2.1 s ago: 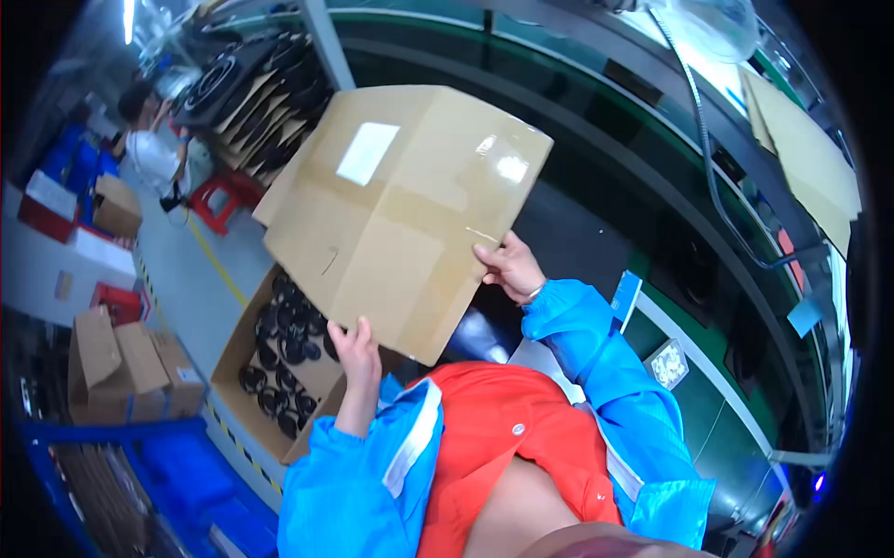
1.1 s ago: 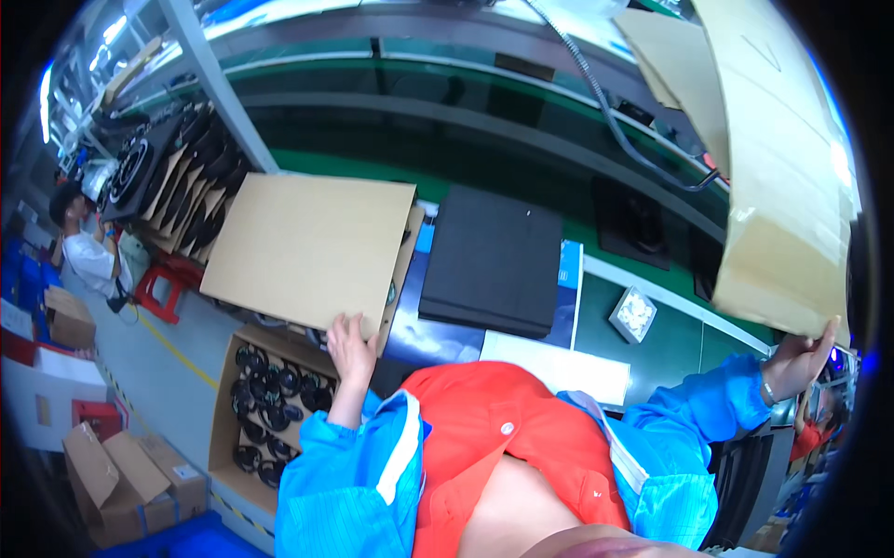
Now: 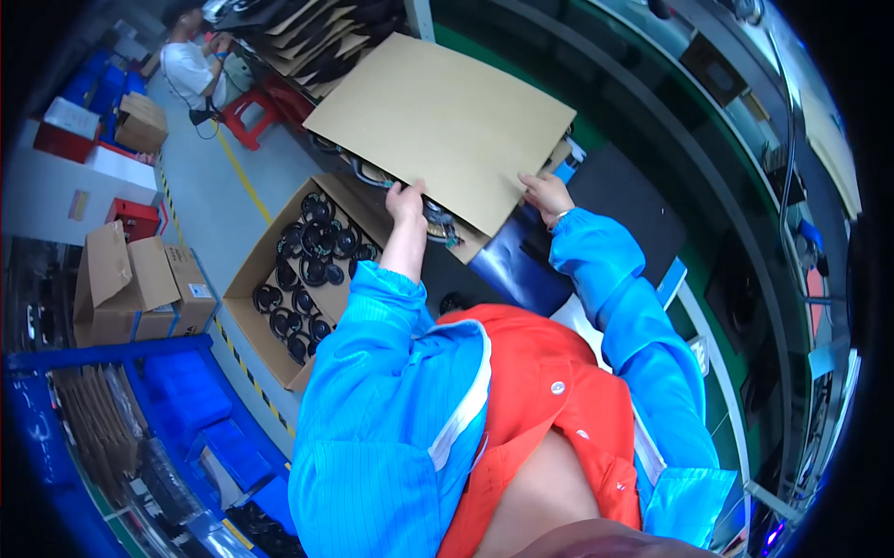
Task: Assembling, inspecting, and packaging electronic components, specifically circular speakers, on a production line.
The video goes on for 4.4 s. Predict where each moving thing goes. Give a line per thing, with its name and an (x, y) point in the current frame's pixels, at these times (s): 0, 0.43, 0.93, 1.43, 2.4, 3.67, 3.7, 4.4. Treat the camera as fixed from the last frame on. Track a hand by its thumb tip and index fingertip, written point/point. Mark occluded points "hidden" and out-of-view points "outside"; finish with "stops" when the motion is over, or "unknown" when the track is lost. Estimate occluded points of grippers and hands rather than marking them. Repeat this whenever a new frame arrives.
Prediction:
plain cardboard sheet: (440, 128) (543, 32) (839, 181) (843, 236) hidden hidden hidden hidden
black headphones: (444, 226) (444, 226) (472, 196) (471, 195) (498, 200) (621, 247) stops
left hand: (420, 179)/(405, 177) (433, 203)/(421, 181) (455, 238)/(459, 196) (456, 254)/(471, 207) (490, 253)/(491, 236) (562, 340)/(570, 330) (560, 340)/(568, 330) (555, 333)/(565, 318)
right hand: (520, 174)/(523, 175) (546, 116)/(540, 105) unknown

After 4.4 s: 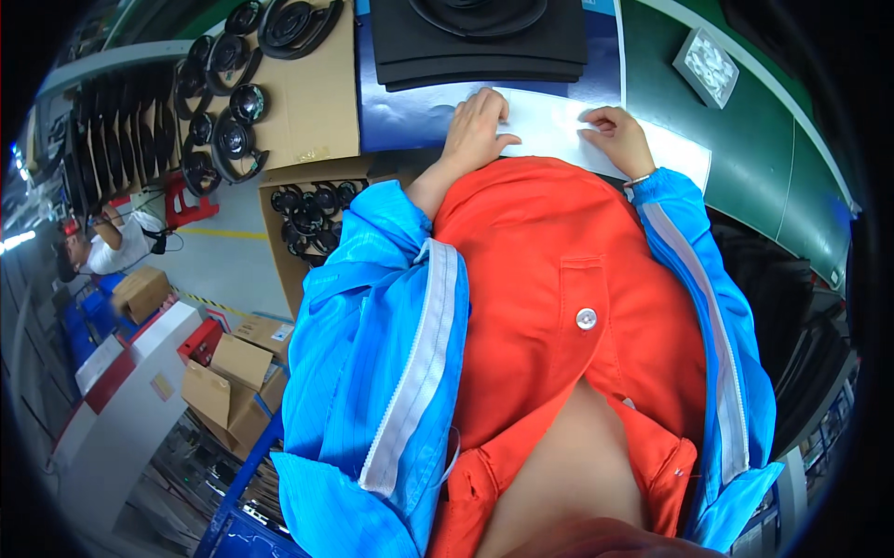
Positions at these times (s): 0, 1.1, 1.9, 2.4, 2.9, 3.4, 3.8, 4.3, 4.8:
black headphones: (478, 14) outside outside outside outside outside outside outside outside
black foam mat: (478, 35) (478, 35) (478, 35) (478, 35) (478, 35) (478, 35) (478, 35) (478, 35) outside
left hand: (511, 134)/(505, 110) outside outside outside outside outside outside outside (399, 31)/(376, 18)
right hand: (584, 129)/(586, 117) (714, 54)/(706, 32) outside outside outside outside outside (500, 1)/(501, 4) (492, 16)/(496, 5)

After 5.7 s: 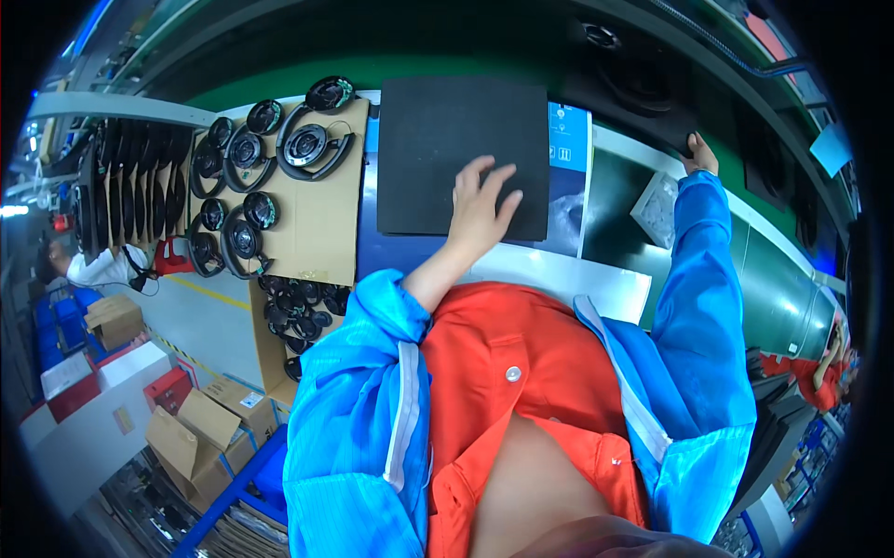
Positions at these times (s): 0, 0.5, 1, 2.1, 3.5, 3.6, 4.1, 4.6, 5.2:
black headphones: (629, 70) (672, 142) stops
black headphones: (316, 134) (316, 134) (316, 134) (316, 134) (376, 126) (421, 153) (480, 170) stops
black foam mat: (633, 81) (667, 152) stops
left hand: (516, 196)/(511, 169) (490, 271)/(493, 255) (478, 283)/(478, 266) (472, 287)/(480, 270) (406, 172)/(414, 118) (470, 190)/(492, 139) (475, 162)/(474, 117) (451, 134)/(451, 69) (485, 190)/(510, 142)
right hand: (692, 132)/(693, 128) (668, 122)/(662, 113) (522, 278)/(518, 263) (508, 270)/(507, 263) (668, 195)/(669, 186) (620, 178)/(612, 169) (528, 160)/(523, 154) (519, 138)/(502, 140) (504, 181)/(497, 166)

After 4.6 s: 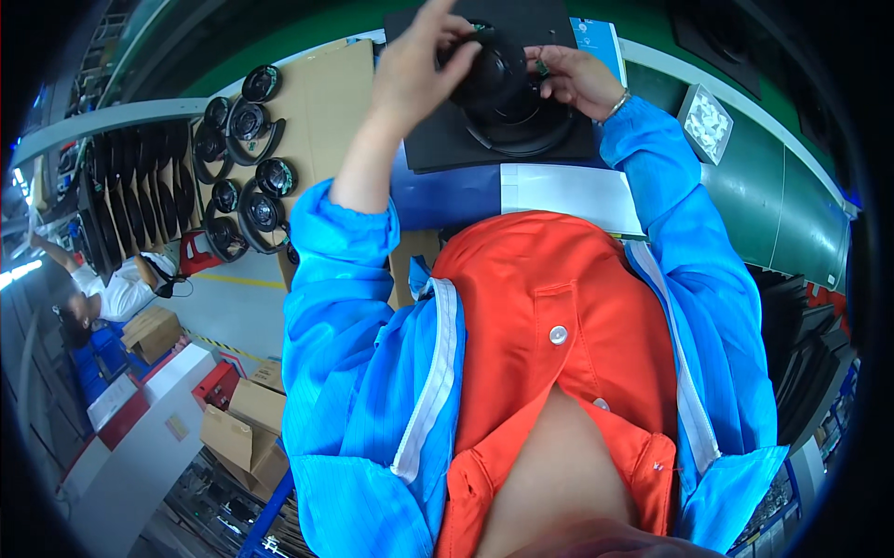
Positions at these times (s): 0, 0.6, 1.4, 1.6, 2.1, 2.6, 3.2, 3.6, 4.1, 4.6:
black headphones: (508, 89) (504, 91) (506, 98) (504, 99) (506, 100) (508, 96) (506, 93) (503, 94) (505, 71) outside
black foam mat: (492, 86) (492, 86) (492, 86) (492, 86) (492, 86) (492, 86) (492, 86) (483, 87) (488, 68) outside
left hand: (472, 49)/outside (518, 109)/(537, 53) (513, 91)/(519, 65) (511, 89)/(517, 68) (504, 83)/(508, 67) (502, 93)/(504, 88) (501, 92)/(507, 82) (427, 141)/(397, 131) (403, 122)/(384, 119) (478, 129)/(473, 116)
right hand: (543, 51)/(524, 56) (536, 98)/(525, 83) (529, 77)/(529, 76) (528, 77)/(528, 77) (531, 89)/(534, 86) (524, 108)/(528, 110) (516, 113)/(523, 110) (544, 122)/(548, 95) (595, 111)/(587, 107) (706, 48)/(700, 45)

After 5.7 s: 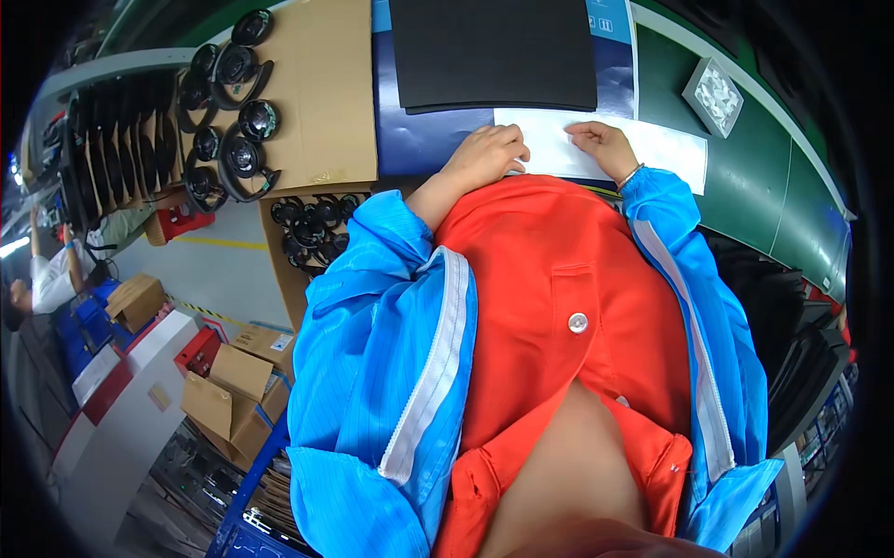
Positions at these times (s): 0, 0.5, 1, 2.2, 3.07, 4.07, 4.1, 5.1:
black headphones: (249, 151) (249, 151) (249, 151) (249, 151) (275, 132) (496, 47) (496, 46) (494, 39)
left hand: (524, 168)/(523, 155) (518, 172)/(525, 161) (518, 178)/(520, 160) (399, 111)/(368, 81) (305, 172)/(292, 133) (490, 34)/outside (491, 32)/outside (518, 53)/outside
right hand: (574, 138)/(568, 132) (576, 136)/(569, 129) (575, 136)/(568, 128) (689, 90)/(691, 87) (660, 71)/(655, 56) (568, 33)/(565, 29) (569, 32)/(568, 27) (528, 33)/(519, 43)

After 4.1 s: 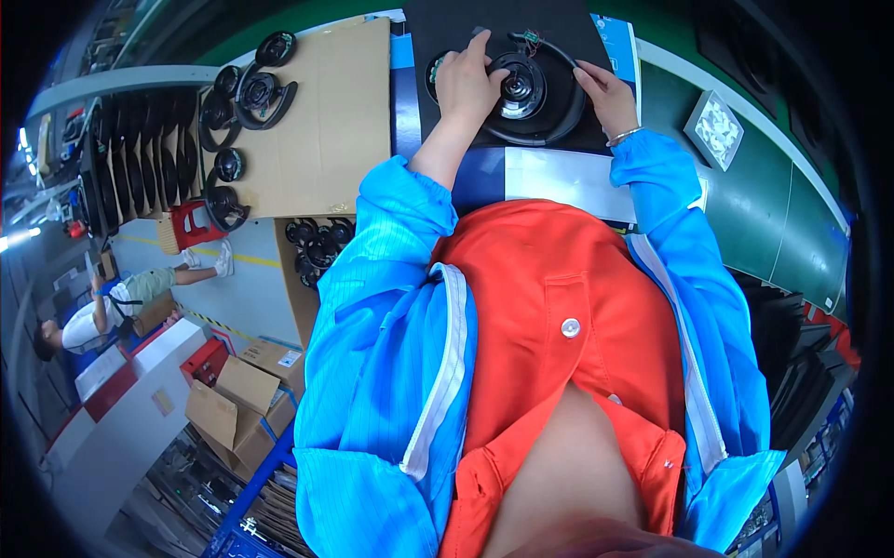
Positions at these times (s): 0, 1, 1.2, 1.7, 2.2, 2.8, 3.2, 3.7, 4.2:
left hand: (503, 73)/(488, 33) (528, 98)/(514, 28) (510, 91)/(506, 48) (514, 92)/(519, 67) (514, 95)/(521, 71) (518, 87)/(523, 59) (512, 94)/(521, 92) (507, 99)/(517, 93) (467, 128)/(435, 102)
right hand: (577, 73)/(577, 66) (538, 77)/(530, 85) (542, 88)/(533, 64) (537, 79)/(538, 74) (537, 80)/(536, 75) (554, 85)/(555, 81) (557, 99)/(551, 90) (554, 101)/(547, 93) (608, 106)/(620, 86)

